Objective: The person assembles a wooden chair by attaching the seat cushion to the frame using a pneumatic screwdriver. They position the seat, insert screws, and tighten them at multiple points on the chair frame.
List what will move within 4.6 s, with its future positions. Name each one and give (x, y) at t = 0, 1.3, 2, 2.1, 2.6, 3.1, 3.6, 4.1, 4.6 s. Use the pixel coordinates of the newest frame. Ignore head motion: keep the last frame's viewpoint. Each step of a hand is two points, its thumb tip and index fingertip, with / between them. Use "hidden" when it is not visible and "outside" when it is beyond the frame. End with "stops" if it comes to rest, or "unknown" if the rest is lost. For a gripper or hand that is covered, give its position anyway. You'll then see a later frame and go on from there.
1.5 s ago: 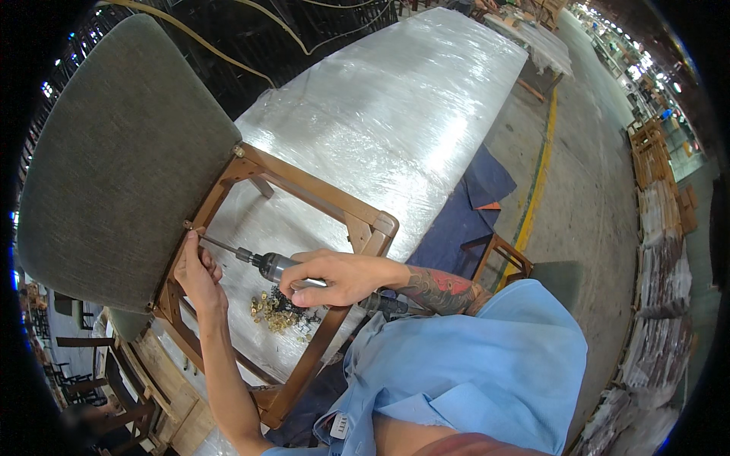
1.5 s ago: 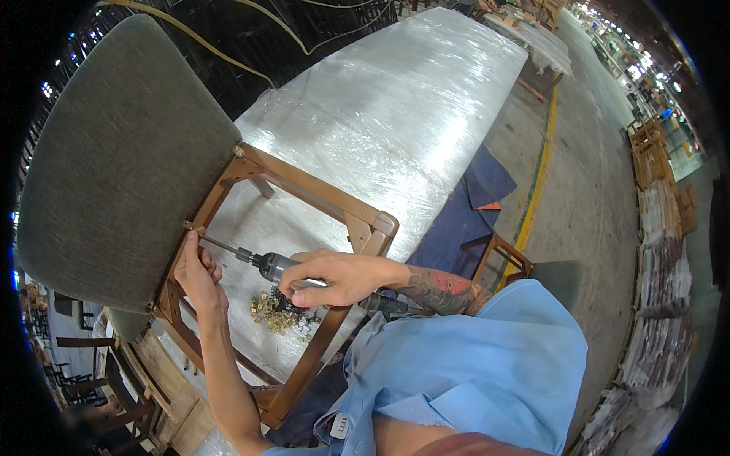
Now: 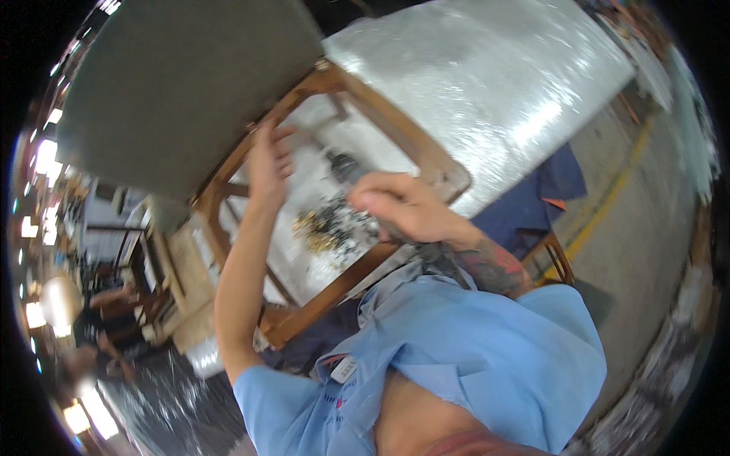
pneumatic screwdriver: (367, 196) (422, 160) (423, 153) (424, 153) (421, 154) (423, 151) (430, 149) (428, 150) (400, 129)
left hand: (266, 122)/(289, 131) (302, 72)/(317, 74) (308, 73)/(320, 71) (307, 75)/(320, 71) (309, 74)/(321, 70) (308, 69)/(323, 75) (328, 73)/(334, 87) (330, 69)/(331, 81) (330, 69)/(334, 81)
right hand: (361, 197)/(353, 206) (408, 164)/(398, 167) (415, 159)/(403, 167) (415, 159)/(402, 168) (412, 161)/(399, 168) (413, 157)/(402, 162) (434, 139)/(417, 151) (430, 143)/(418, 156) (370, 99)/(378, 120)

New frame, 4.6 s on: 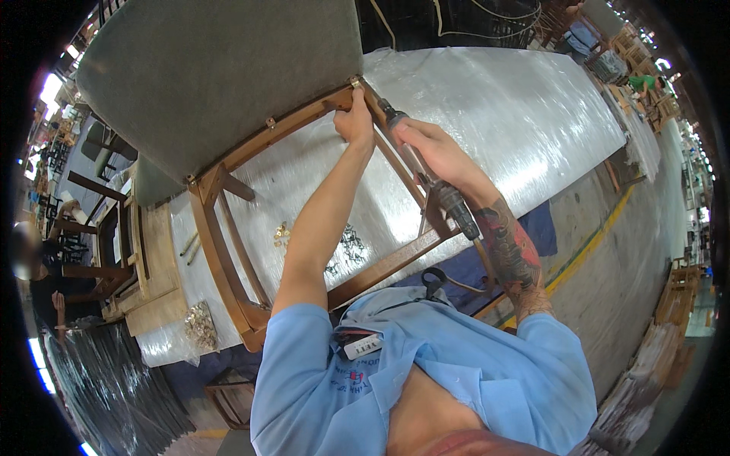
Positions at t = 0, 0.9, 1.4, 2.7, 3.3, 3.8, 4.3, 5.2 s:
pneumatic screwdriver: (420, 162) (408, 154) (400, 153) (399, 195) (396, 180) (416, 182) stops
handful of small black screws: hidden hidden hidden hidden hidden (294, 163) (299, 176) (301, 193)
left hand: (358, 89)/(356, 101) (354, 91)/(355, 103) (355, 92)/(358, 105) (559, 319)/(502, 319) (287, 164)/(281, 175) (300, 165)/(305, 158) (304, 163)/(313, 165) (319, 174)/(320, 176)
right hand: (401, 128)/(401, 149) (384, 119)/(381, 138) (377, 119)/(371, 132) (379, 202)/(375, 198) (380, 172)/(381, 166) (402, 160)/(405, 152) (396, 159)/(400, 151) (393, 166)/(396, 158)

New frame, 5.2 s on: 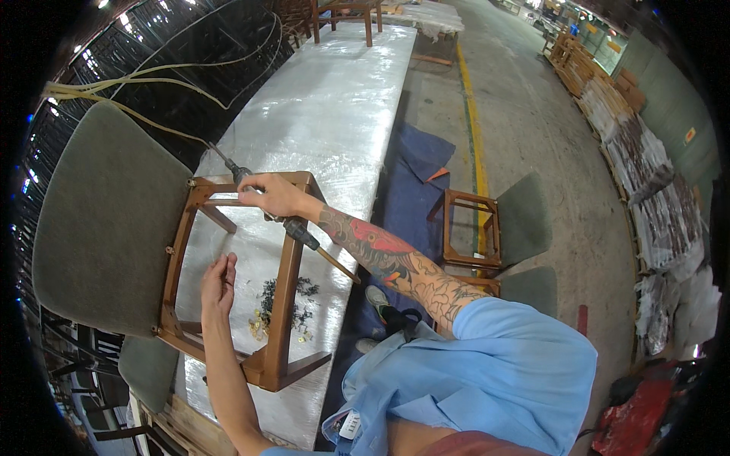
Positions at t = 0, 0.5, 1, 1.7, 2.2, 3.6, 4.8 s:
pneumatic screwdriver: (265, 198) (264, 200) (263, 201) (267, 203) (262, 201) (262, 200) (255, 243)
left hand: (222, 255)/(225, 257) (216, 248)/(224, 259) (212, 252)/(222, 259) (215, 254)/(221, 257) (218, 256)/(222, 254) (204, 247)/(213, 253) (172, 223)/(179, 230)
right hand: (242, 198)/(243, 195) (242, 199)/(243, 197) (241, 203)/(241, 200) (241, 203)/(241, 197) (243, 205)/(244, 204) (240, 204)/(241, 201) (235, 257)/(238, 259)

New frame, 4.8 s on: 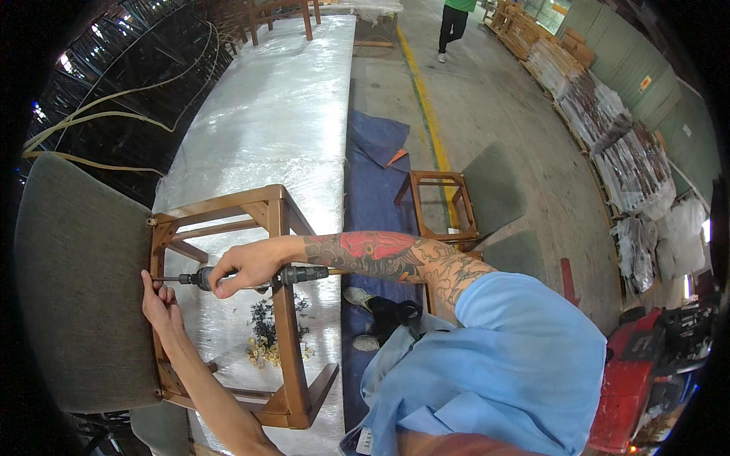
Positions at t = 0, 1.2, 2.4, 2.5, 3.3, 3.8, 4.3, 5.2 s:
pneumatic screwdriver: (237, 277) (234, 278) (241, 273) (233, 273) (213, 287) (207, 295) (210, 296) (208, 282)
left hand: (141, 272)/(151, 279) (151, 327)/(160, 316) (158, 307)/(169, 305) (158, 308)/(170, 304) (157, 297)/(172, 300) (159, 300)/(173, 300) (157, 300)/(178, 299) (161, 292)/(178, 293)
right hand: (221, 299)/(223, 298) (220, 299)/(214, 294) (231, 294)/(233, 299) (230, 285)/(237, 290) (190, 289)/(207, 297) (183, 297)/(201, 306) (185, 299)/(201, 308) (170, 319)/(182, 326)

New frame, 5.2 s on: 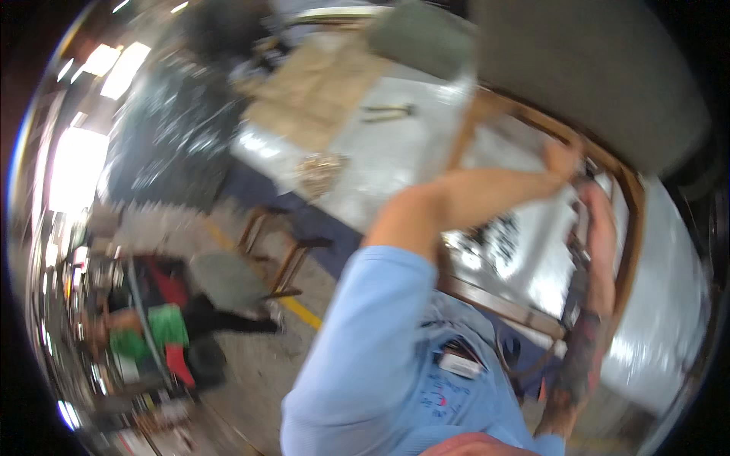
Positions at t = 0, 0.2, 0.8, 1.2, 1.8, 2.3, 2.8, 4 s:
pneumatic screwdriver: (582, 234) (583, 231) (580, 214) (581, 223) (565, 224) (556, 236) (555, 232) (579, 237)
left hand: (569, 131)/(560, 148) (577, 135)/(566, 150) (550, 117)/(552, 127) (550, 121)/(553, 132) (538, 114)/(536, 120) (528, 100)/(531, 114) (532, 106)/(531, 112) (589, 158)/(574, 204)
right hand: (565, 161)/(549, 165) (597, 185)/(583, 192) (593, 164)/(583, 172) (597, 175)/(587, 183) (579, 185)/(563, 196) (566, 197)/(550, 212) (565, 195)/(550, 209) (581, 201)/(577, 165)

